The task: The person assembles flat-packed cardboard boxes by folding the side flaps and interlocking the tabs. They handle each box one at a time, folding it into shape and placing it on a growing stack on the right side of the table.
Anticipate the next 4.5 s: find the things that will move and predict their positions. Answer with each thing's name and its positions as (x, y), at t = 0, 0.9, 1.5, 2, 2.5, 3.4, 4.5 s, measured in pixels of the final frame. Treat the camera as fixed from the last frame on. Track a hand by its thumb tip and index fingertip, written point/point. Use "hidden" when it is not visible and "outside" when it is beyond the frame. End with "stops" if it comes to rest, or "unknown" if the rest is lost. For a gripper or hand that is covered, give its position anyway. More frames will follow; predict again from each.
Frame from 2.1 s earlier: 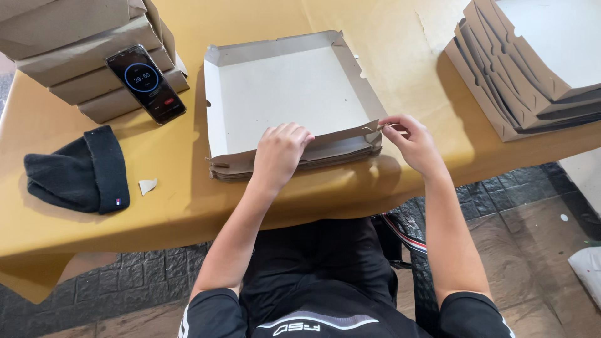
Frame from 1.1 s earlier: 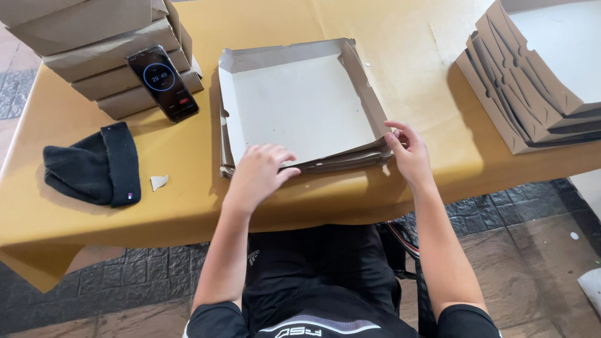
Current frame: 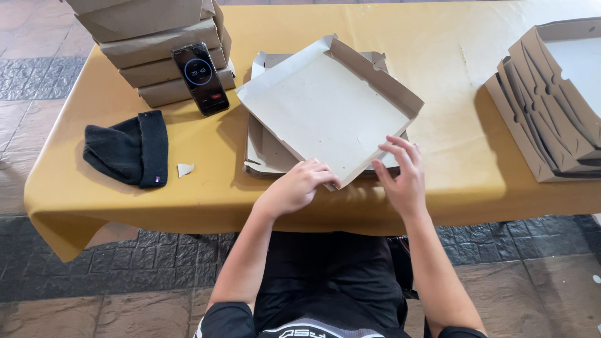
brown cardboard box tray: (331, 113) (330, 109) (338, 120) (344, 119) (341, 118) (347, 116) (349, 113)
left hand: (318, 183)/(336, 188) (320, 175)/(348, 148) (280, 158)/(295, 152) (271, 165)/(278, 177) (307, 186)/(313, 192) (332, 185)/(338, 186) (337, 166)/(340, 169)
right hand: (373, 160)/(380, 146) (333, 184)/(331, 179) (354, 194)/(359, 174) (406, 176)/(402, 170) (379, 169)/(369, 155) (339, 196)/(338, 193) (335, 183)/(338, 175)

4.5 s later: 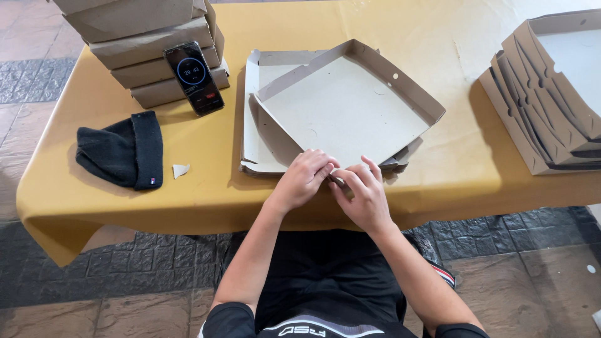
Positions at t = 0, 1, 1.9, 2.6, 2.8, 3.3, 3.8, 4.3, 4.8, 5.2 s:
brown cardboard box tray: (345, 113) (336, 124) (336, 121) (338, 118) (334, 118) (331, 115) (421, 102) (474, 125) (478, 122) (486, 116)
left hand: (334, 165)/(337, 169) (295, 201)/(301, 193) (308, 193)/(302, 176) (316, 202)/(302, 181) (310, 199)/(297, 186) (297, 182)/(286, 176) (373, 173)/(366, 165) (415, 182)/(414, 170) (424, 182)/(426, 168) (434, 183)/(445, 166)
right hand: (332, 182)/(334, 174) (411, 165)/(411, 159) (315, 198)/(305, 193) (311, 191)/(305, 178) (339, 173)/(343, 155) (405, 151)/(411, 138) (480, 166)/(503, 156) (524, 181)/(551, 175) (533, 179)/(554, 173) (549, 174)/(566, 164)

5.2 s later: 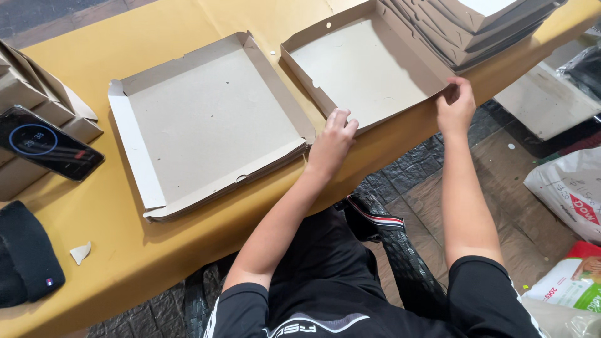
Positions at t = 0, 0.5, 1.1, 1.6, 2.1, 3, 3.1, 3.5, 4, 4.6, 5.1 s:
brown cardboard box tray: (364, 66) (365, 66) (341, 72) stops
brown cardboard box tray: (208, 122) (208, 122) (208, 122) (208, 123) (202, 119) (205, 120) (204, 119) (201, 123) (197, 136) (212, 142) (216, 134)
left hand: (351, 144)/(352, 126) (363, 146)/(360, 132) (266, 169)/(260, 162) (246, 170)/(247, 171) (234, 160)/(229, 165) (243, 163)/(238, 164) (227, 178)/(224, 171) (164, 206)/(164, 205) (196, 225)/(192, 223) (230, 227)/(223, 215) (240, 224)/(236, 213)
right hand: (441, 95)/(450, 81) (433, 102)/(445, 78) (324, 137)/(325, 129) (321, 121)/(316, 118) (319, 124)/(310, 119) (294, 128)/(297, 120) (296, 128)/(300, 118) (267, 147)/(266, 141) (231, 202)/(221, 182) (245, 227)/(236, 225) (243, 220)/(238, 221)

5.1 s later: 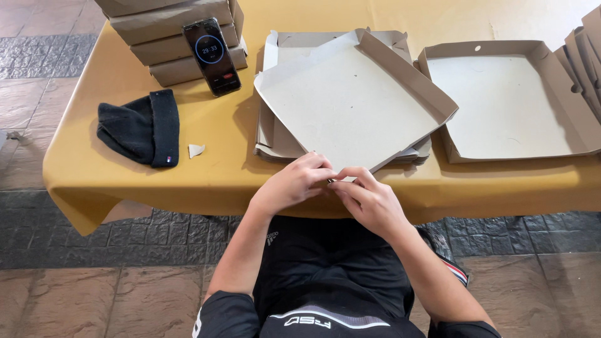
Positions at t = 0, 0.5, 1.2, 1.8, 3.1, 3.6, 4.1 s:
brown cardboard box tray: (353, 105) (353, 103) (355, 107) (348, 115) (365, 110) (365, 110) (367, 106)
left hand: (328, 191)/(331, 181) (339, 193)/(333, 183) (326, 183)/(328, 170) (281, 161)/(280, 155) (343, 192)/(342, 187) (347, 184)/(343, 183) (342, 181)/(350, 179)
right hand: (341, 189)/(337, 187) (344, 190)/(339, 183) (345, 194)/(349, 177) (393, 199)/(393, 191) (354, 202)/(357, 202) (356, 203)/(363, 212) (357, 187)/(353, 190)

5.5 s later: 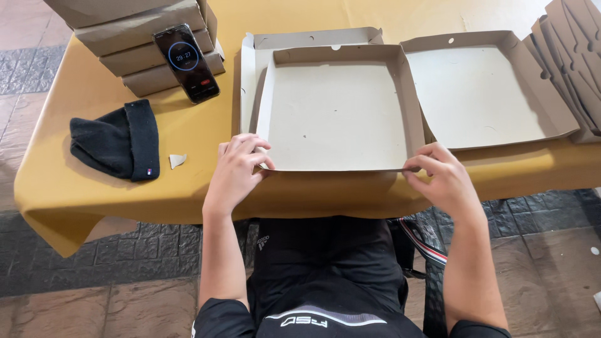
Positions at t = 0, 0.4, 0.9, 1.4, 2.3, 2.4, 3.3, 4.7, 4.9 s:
brown cardboard box tray: (338, 111) (339, 116) (336, 111) (339, 108) (338, 105) (336, 106) (337, 107) (496, 84) (486, 81)
left hand: (272, 173)/(270, 172) (298, 195)/(299, 196) (330, 199)/(333, 191) (344, 209)/(341, 186) (334, 190)/(334, 181) (331, 188)/(331, 179) (270, 169)/(263, 163) (448, 142)/(444, 139) (443, 143)/(441, 137)
right hand: (406, 174)/(405, 166) (412, 157)/(411, 143) (345, 200)/(336, 197) (342, 193)/(336, 190) (339, 190)/(345, 181) (341, 190)/(348, 184) (405, 173)/(417, 161) (564, 124)/outside (534, 128)/(574, 106)

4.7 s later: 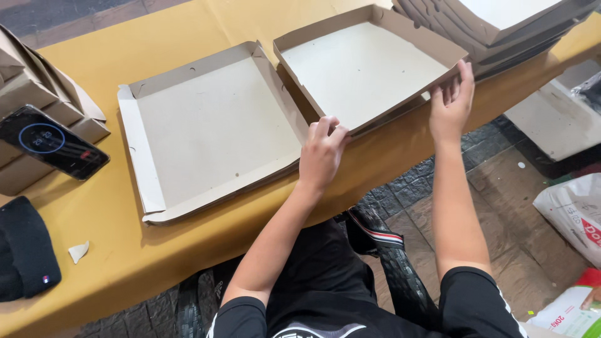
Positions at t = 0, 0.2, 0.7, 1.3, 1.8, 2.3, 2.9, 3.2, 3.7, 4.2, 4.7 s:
left hand: (346, 137)/(342, 135) (346, 137)/(341, 133) (356, 132)/(350, 132) (352, 136)/(347, 127) (346, 138)/(342, 116) (278, 180)/(269, 163) (243, 177)/(247, 176) (239, 166)/(240, 167) (242, 169)/(241, 169) (246, 172)/(246, 173) (178, 213)/(176, 211)
right hand: (438, 87)/(460, 63) (417, 97)/(439, 69) (422, 101)/(445, 69) (413, 102)/(448, 70) (416, 104)/(446, 74) (352, 120)/(359, 94) (298, 150)/(297, 128) (315, 138)/(308, 124) (308, 129)/(310, 121) (298, 138)/(305, 129) (298, 140)/(299, 136)

